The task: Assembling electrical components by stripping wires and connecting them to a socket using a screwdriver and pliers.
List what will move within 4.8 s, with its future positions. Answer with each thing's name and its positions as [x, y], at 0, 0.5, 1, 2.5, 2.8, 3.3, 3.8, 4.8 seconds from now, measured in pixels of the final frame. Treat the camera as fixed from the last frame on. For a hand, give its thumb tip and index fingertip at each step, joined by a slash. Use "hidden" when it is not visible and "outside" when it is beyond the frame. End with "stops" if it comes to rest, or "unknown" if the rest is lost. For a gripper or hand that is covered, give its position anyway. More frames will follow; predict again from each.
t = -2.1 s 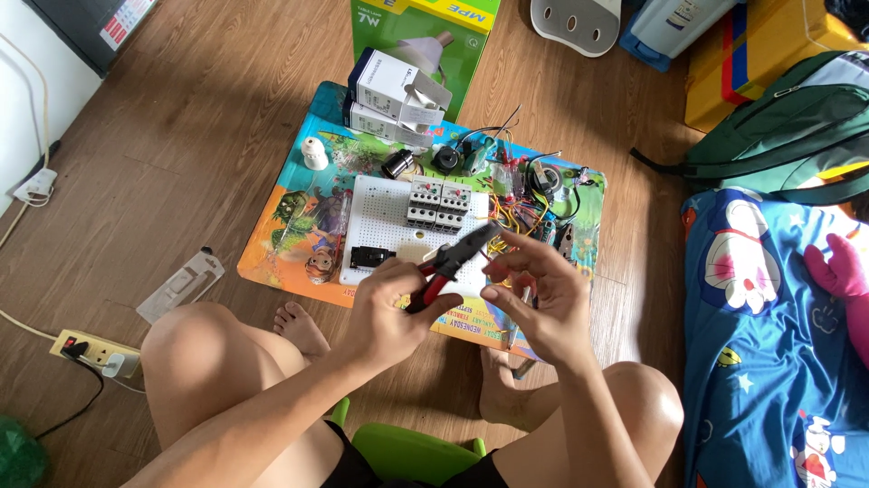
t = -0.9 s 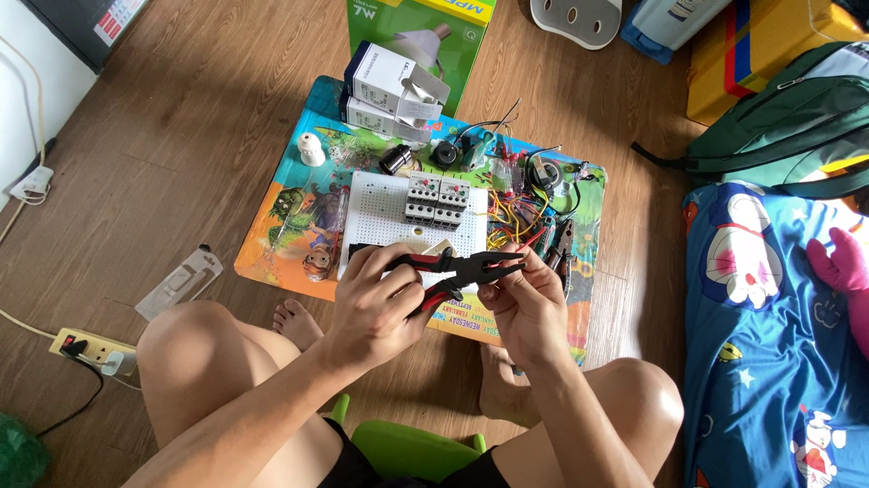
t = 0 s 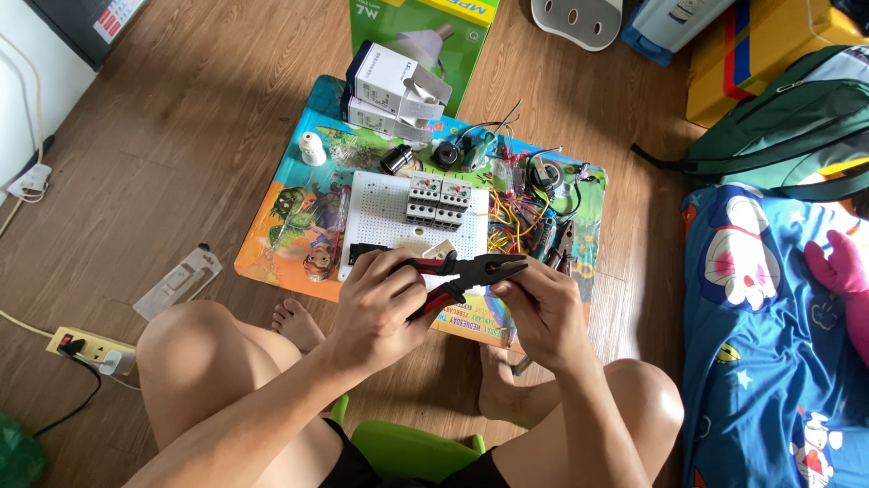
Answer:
red and black pliers: [455, 274] [455, 271] [451, 262] [456, 273] [457, 273] [453, 268] [453, 264] [436, 254]
left hand: [453, 295]/[424, 306] [454, 288]/[427, 302] [425, 281]/[423, 296] [452, 285]/[422, 301] [451, 284]/[423, 300] [443, 282]/[420, 296] [428, 275]/[420, 295] [436, 274]/[416, 284]
right hand: [500, 281]/[489, 285] [502, 273]/[491, 292] [497, 256]/[484, 279] [497, 271]/[483, 276] [494, 271]/[482, 277] [497, 270]/[485, 282] [497, 263]/[482, 281] [494, 256]/[481, 258]

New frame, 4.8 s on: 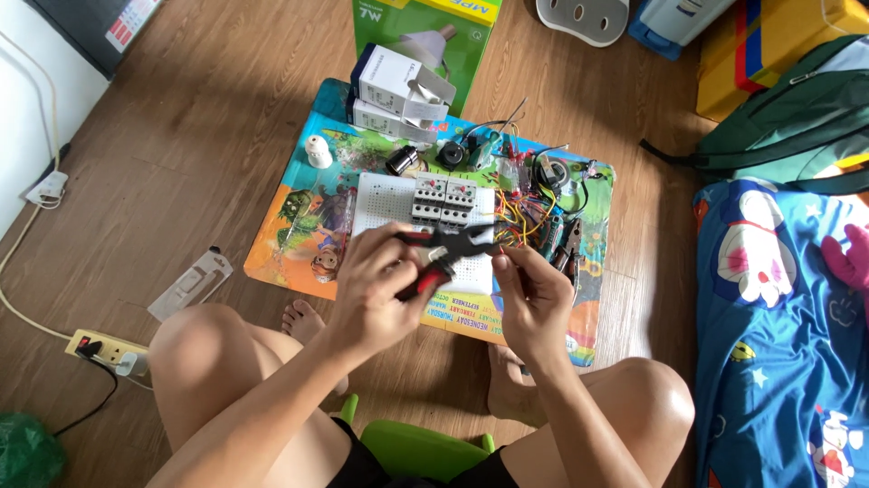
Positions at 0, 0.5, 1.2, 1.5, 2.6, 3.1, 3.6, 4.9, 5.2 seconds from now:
red and black pliers: [440, 253] [460, 270] [459, 270] [458, 271] [459, 272] [457, 274] [457, 262] [408, 202] [422, 231]
short red wire: [504, 252] hidden hidden hidden hidden hidden hidden [519, 249] [486, 257]
left hand: [440, 273]/[420, 283] [455, 284]/[427, 296] [452, 286]/[424, 297] [451, 282]/[424, 295] [450, 282]/[420, 295] [444, 283]/[419, 296] [456, 278]/[424, 290] [417, 232]/[385, 254] [445, 276]/[415, 294]
right hand: [498, 254]/[485, 257] [499, 267]/[488, 278] [495, 268]/[481, 273] [493, 267]/[480, 275] [500, 270]/[495, 282] [491, 280]/[494, 292] [499, 264]/[489, 278] [514, 254]/[524, 226] [484, 267]/[479, 257]

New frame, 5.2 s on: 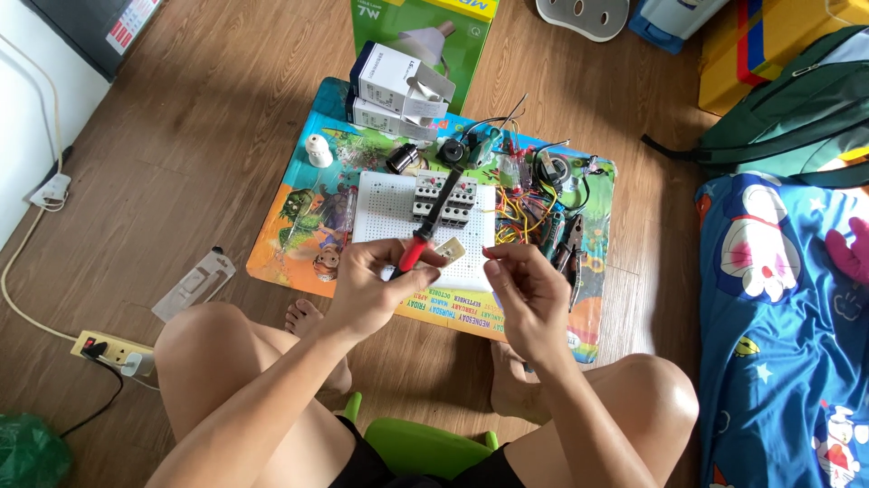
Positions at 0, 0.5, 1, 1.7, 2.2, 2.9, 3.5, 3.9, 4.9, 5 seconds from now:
red and black pliers: [425, 228] [426, 247] [432, 240] [429, 239] [428, 236] [345, 179] [324, 198] [331, 201] [319, 213] [319, 213]
short red wire: [489, 253] [483, 254] [491, 259] [490, 260] [481, 265] [515, 257] [517, 256] [520, 258] [434, 302] [435, 308]
left hand: [448, 272]/[418, 291] [436, 280]/[454, 271] [464, 287]/[463, 273] [462, 289]/[455, 285] [456, 284]/[449, 281] [360, 201]/[341, 233] [335, 216]/[319, 225] [339, 227]/[323, 229] [456, 289]/[457, 295] [454, 295]/[458, 303]
right hand: [487, 263]/[482, 254] [481, 263]/[478, 253] [497, 252]/[484, 249] [495, 254]/[483, 248] [484, 259]/[473, 254] [517, 252]/[506, 245] [518, 250]/[510, 243] [519, 248]/[508, 242] [468, 278]/[464, 258] [464, 280]/[462, 261]

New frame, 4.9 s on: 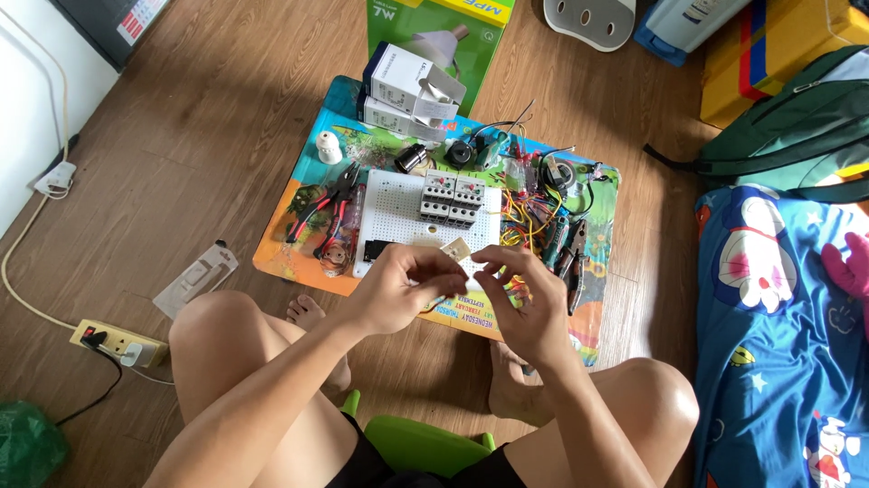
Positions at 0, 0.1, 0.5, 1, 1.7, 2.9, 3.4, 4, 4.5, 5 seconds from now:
short red wire: [445, 296] [446, 302] [451, 303] [446, 307] [432, 313] [443, 277] [466, 250] [463, 259] [427, 221] [435, 220]
left hand: [467, 283]/[468, 289] [465, 289]/[468, 297] [465, 300]/[470, 300] [464, 292]/[473, 298] [460, 304]/[465, 301] [462, 273]/[461, 275] [452, 243]/[443, 222] [478, 266]/[484, 267] [444, 233]/[444, 233] [441, 232]/[444, 232]
right hand: [479, 273]/[477, 253] [476, 275]/[475, 256] [476, 280]/[476, 256] [474, 281]/[472, 255] [475, 286]/[474, 262] [473, 277]/[474, 268] [500, 256]/[492, 259] [482, 259]/[476, 263] [456, 268]/[481, 241] [447, 268]/[472, 238]

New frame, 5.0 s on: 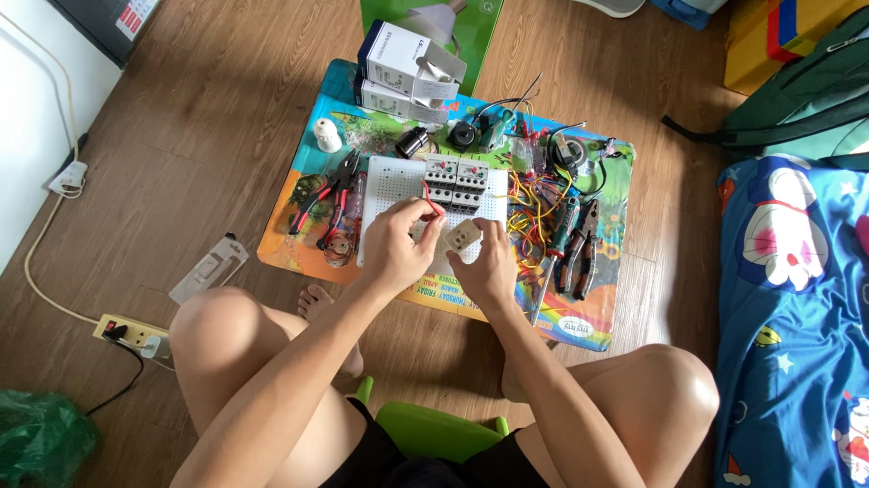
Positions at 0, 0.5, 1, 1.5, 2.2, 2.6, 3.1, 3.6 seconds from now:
short red wire: [433, 206] [439, 246] [447, 271] [448, 267] [439, 250] [439, 244] [439, 227] [434, 259]
beige plastic socket: [463, 235] [470, 236] [486, 238] [496, 239] [491, 246] [486, 249] [470, 265] [461, 283]
left hand: [440, 218]/[443, 219] [452, 256]/[459, 260] [461, 266]/[471, 270] [457, 263]/[470, 269] [468, 264]/[469, 261] [466, 262]/[471, 261] [460, 248]/[460, 243] [467, 288]/[461, 276]
right hand: [451, 255]/[476, 223] [463, 269]/[498, 222] [470, 275]/[505, 231] [469, 277]/[503, 232] [465, 275]/[500, 232] [461, 274]/[495, 231] [460, 278]/[487, 228] [473, 302]/[492, 237]

